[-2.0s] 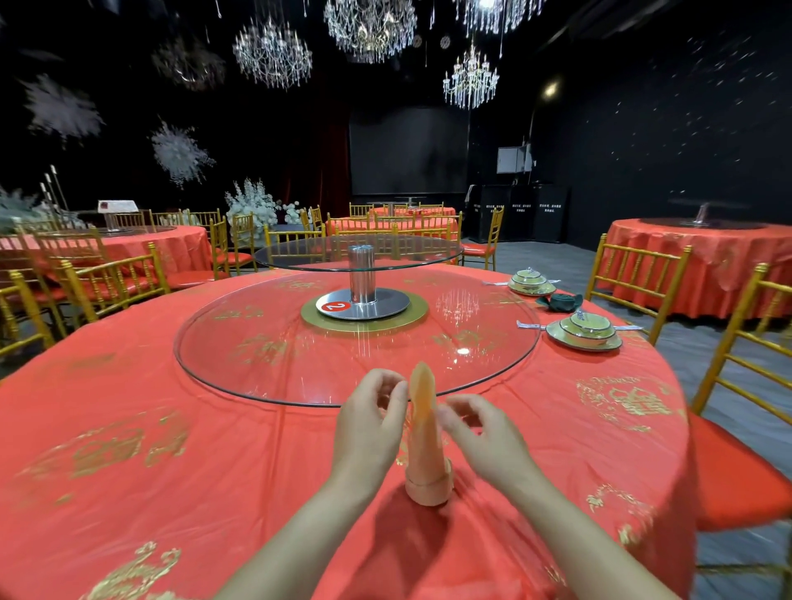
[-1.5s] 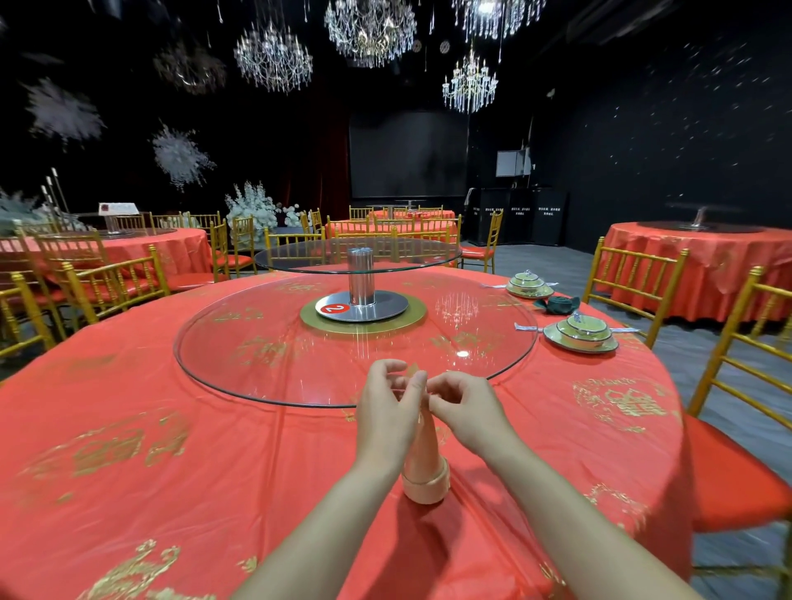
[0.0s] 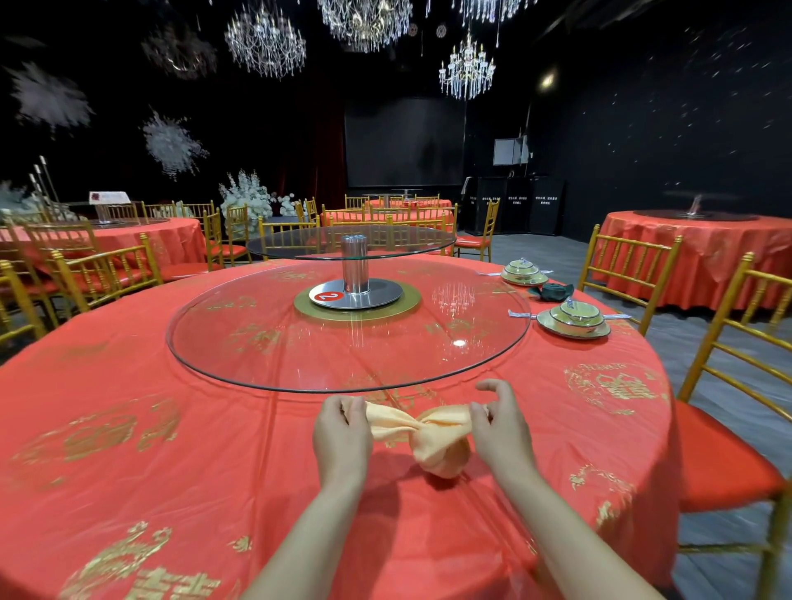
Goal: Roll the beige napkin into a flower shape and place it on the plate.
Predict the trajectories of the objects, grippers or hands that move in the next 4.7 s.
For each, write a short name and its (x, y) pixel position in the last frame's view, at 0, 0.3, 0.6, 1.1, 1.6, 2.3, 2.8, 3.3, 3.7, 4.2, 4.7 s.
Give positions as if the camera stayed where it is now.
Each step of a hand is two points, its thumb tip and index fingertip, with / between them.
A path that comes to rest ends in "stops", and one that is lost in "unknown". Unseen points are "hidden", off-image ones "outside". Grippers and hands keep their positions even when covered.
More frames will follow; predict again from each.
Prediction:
beige cloth napkin: (436, 438) (440, 440) (455, 448) (436, 439) (419, 448) (422, 452) (421, 454) (426, 453) (423, 451) (427, 457) (428, 459)
left hand: (358, 402)/(359, 415) (381, 398)/(398, 386) (446, 395)/(447, 405) (402, 390)/(412, 382) (383, 424)/(391, 410) (405, 426)/(417, 396) (418, 427)/(434, 411) (423, 421)/(432, 420) (440, 469)/(426, 417) (428, 475)/(418, 409) (428, 472)/(424, 417)
right hand: (474, 406)/(473, 388) (462, 413)/(446, 418) (453, 405)/(470, 411) (446, 408)/(460, 410) (458, 433)/(434, 429) (452, 443)/(430, 422) (421, 440)/(429, 438) (434, 484)/(440, 484) (430, 472)/(418, 428) (417, 418)/(427, 426) (426, 423)/(450, 444)

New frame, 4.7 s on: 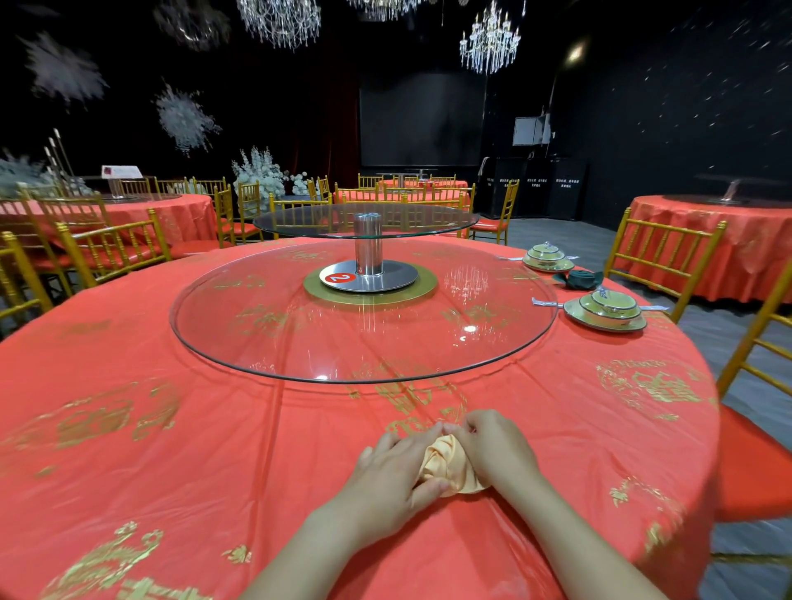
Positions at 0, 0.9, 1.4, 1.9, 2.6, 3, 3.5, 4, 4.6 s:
beige cloth napkin: (447, 463) (452, 466) (462, 464) (460, 466) (456, 464) (454, 467) (457, 465) (460, 465) (429, 465)
left hand: (448, 478)/(443, 416) (442, 436)/(448, 432) (469, 445)/(446, 417) (463, 453)/(467, 411) (466, 458)/(446, 412) (458, 455)/(437, 404) (461, 467)/(454, 426) (465, 472)/(449, 425) (397, 412)/(394, 432)
right hand: (445, 422)/(472, 447) (462, 427)/(475, 447) (461, 424)/(481, 448) (465, 433)/(471, 447) (445, 422)/(466, 452) (442, 418)/(448, 432) (448, 424)/(477, 447) (462, 416)/(449, 402) (422, 490)/(423, 425)

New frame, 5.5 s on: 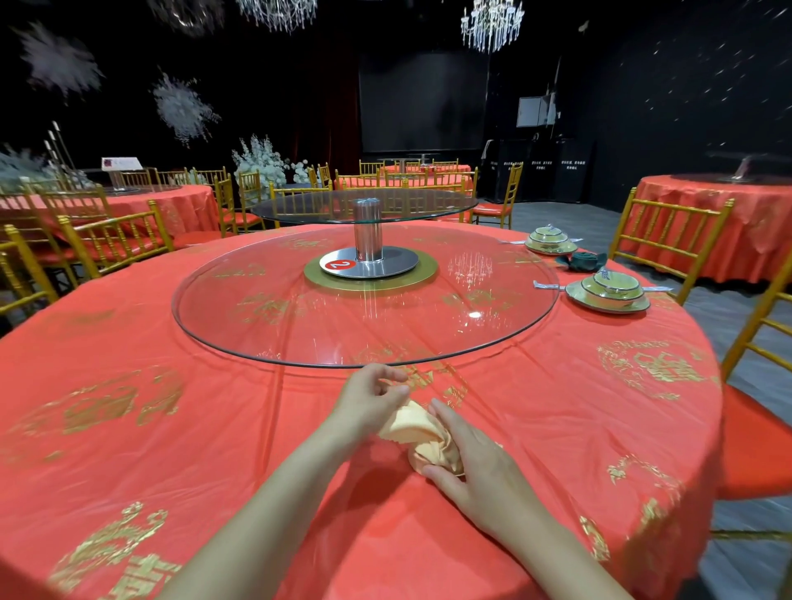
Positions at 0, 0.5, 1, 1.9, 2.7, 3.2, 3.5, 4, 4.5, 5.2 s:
beige cloth napkin: (427, 440) (416, 439) (411, 432) (406, 444) (439, 446) (440, 448) (431, 437) (439, 458) (443, 455) (430, 450)
left hand: (405, 387)/(407, 381) (392, 390)/(390, 395) (417, 440)/(383, 373) (393, 453)/(379, 413) (415, 454)/(437, 414) (434, 486)/(438, 421) (436, 428)/(422, 420) (431, 415)/(431, 390) (438, 443)/(423, 430) (446, 476)/(418, 386)
right hand: (418, 470)/(420, 397) (422, 464)/(420, 400) (424, 467)/(419, 399) (419, 466)/(410, 418) (426, 463)/(433, 423) (439, 476)/(435, 426) (429, 421)/(446, 432) (436, 409)/(461, 434) (457, 429)/(481, 451) (441, 415)/(437, 403)

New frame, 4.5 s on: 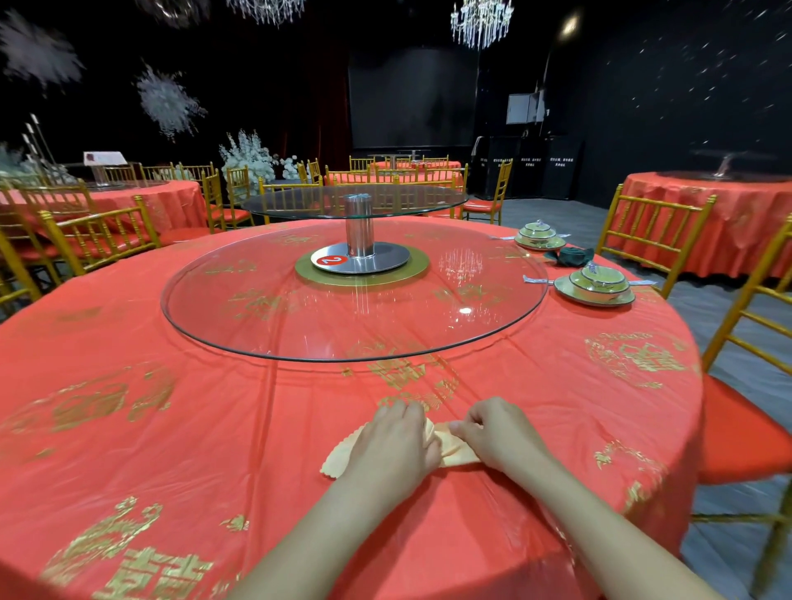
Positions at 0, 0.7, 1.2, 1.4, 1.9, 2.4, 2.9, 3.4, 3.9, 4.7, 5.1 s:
beige cloth napkin: (436, 445) (423, 440) (397, 445) (397, 446) (404, 444) (412, 447) (424, 445) (413, 445) (411, 446) (437, 417) (547, 363)
left hand: (430, 434)/(416, 422) (439, 465)/(411, 379) (356, 438)/(343, 446) (343, 431)/(338, 435) (377, 413)/(375, 397) (394, 466)/(422, 433) (413, 436)/(419, 432) (412, 432)/(408, 425) (416, 439)/(400, 438) (446, 392)/(430, 405) (559, 327)/(536, 363)
right hand: (450, 420)/(473, 440) (434, 405)/(430, 395) (388, 460)/(392, 416) (394, 460)/(393, 426) (398, 466)/(394, 422) (407, 476)/(405, 406) (445, 455)/(452, 380) (440, 420)/(448, 390) (410, 427)/(427, 427) (444, 391)/(459, 399) (560, 357)/(565, 360)

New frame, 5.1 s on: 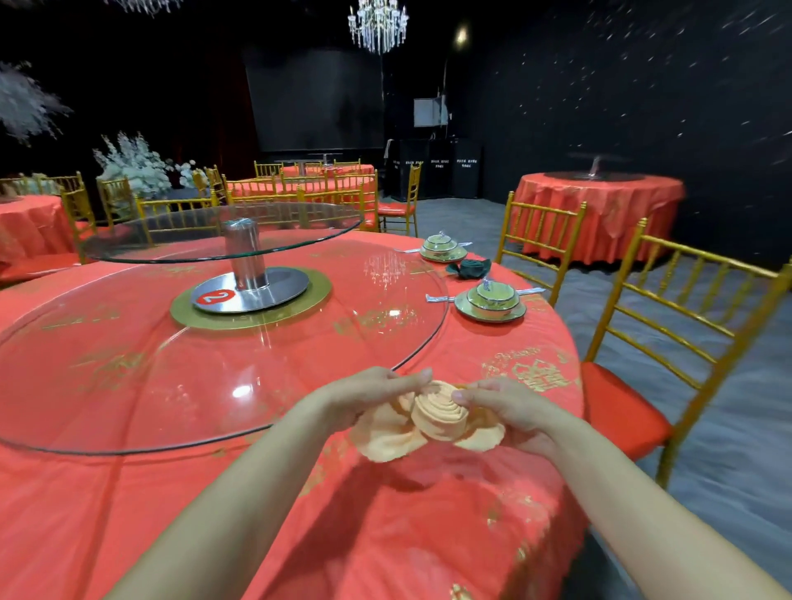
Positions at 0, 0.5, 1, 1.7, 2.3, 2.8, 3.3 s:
beige cloth napkin: (434, 417) (504, 357) (513, 348) (507, 349) (502, 349) (496, 341) (497, 344)
left hand: (441, 380)/(426, 413) (465, 348)/(461, 351) (512, 330)/(497, 316) (509, 350)/(506, 324) (509, 351)/(504, 323) (495, 351)/(490, 318) (493, 357)/(485, 321)
right hand: (445, 410)/(453, 408) (512, 348)/(516, 346) (497, 335)/(500, 340) (527, 338)/(541, 346) (511, 352)/(508, 334) (499, 345)/(499, 319) (495, 357)/(499, 321)

